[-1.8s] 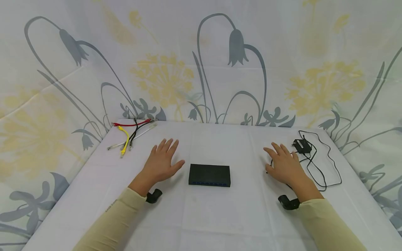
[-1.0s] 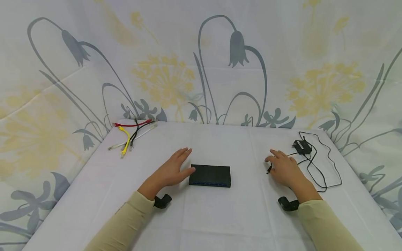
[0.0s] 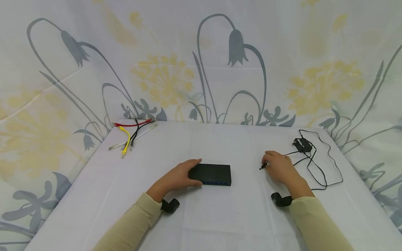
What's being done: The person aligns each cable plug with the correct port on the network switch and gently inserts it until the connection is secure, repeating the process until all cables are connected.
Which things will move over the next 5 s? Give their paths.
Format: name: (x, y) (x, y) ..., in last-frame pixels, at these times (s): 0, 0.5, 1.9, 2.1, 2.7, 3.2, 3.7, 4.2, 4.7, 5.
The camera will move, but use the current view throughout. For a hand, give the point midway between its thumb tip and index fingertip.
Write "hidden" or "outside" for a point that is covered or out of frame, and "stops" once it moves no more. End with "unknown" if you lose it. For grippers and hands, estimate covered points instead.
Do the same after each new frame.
right hand: (265, 165) (259, 165) (244, 171) (242, 171) (240, 174) stops

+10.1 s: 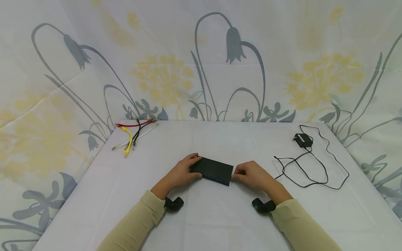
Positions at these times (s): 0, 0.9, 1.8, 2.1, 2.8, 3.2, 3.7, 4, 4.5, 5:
black network switch: (212, 171) (217, 167) (222, 164) (225, 163) (235, 155) (236, 153) (235, 154) (236, 153) (235, 153) hidden
left hand: (204, 164) (208, 157) (214, 157) (221, 160) (232, 156) (233, 155) (232, 155) (229, 154) (214, 145) (204, 141)
right hand: (234, 178) (225, 175) (221, 174) (223, 172) (235, 162) (233, 158) stops

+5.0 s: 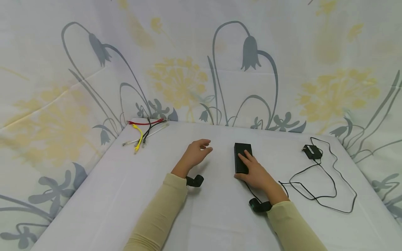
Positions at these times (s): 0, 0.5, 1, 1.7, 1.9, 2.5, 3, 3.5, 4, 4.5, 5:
yellow ethernet cable: (141, 135) (141, 135) (141, 135) (141, 135) (141, 135) (141, 135) (143, 136) (144, 136) (136, 136) (133, 131) (133, 132)
left hand: (213, 144) (195, 136) (176, 132) (158, 138) (152, 139) (143, 143) (141, 145) (144, 144) (148, 144) (144, 138) (136, 128)

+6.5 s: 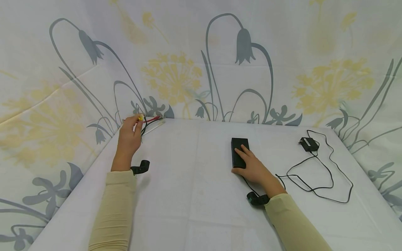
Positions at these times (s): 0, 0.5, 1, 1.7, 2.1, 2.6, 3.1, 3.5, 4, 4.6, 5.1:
yellow ethernet cable: (139, 119) (162, 127) (175, 134) (185, 140) (191, 142) (198, 144) (202, 148) (205, 151) (208, 154) (196, 161) (196, 162)
left hand: (145, 118) (165, 126) (180, 134) (189, 138) (196, 142) (201, 144) (204, 148) (207, 150) (211, 153) (217, 156) (218, 158)

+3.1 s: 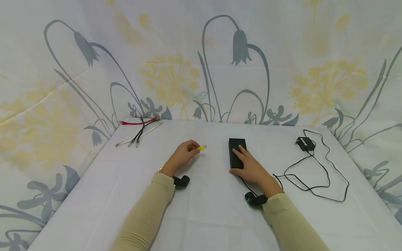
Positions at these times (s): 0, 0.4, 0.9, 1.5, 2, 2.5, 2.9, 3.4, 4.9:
yellow ethernet cable: (200, 149) (203, 151) (205, 154) (193, 162) (194, 163) (196, 165) stops
left hand: (202, 149) (205, 151) (209, 154) (214, 157) (216, 158) (218, 160) (218, 161) stops

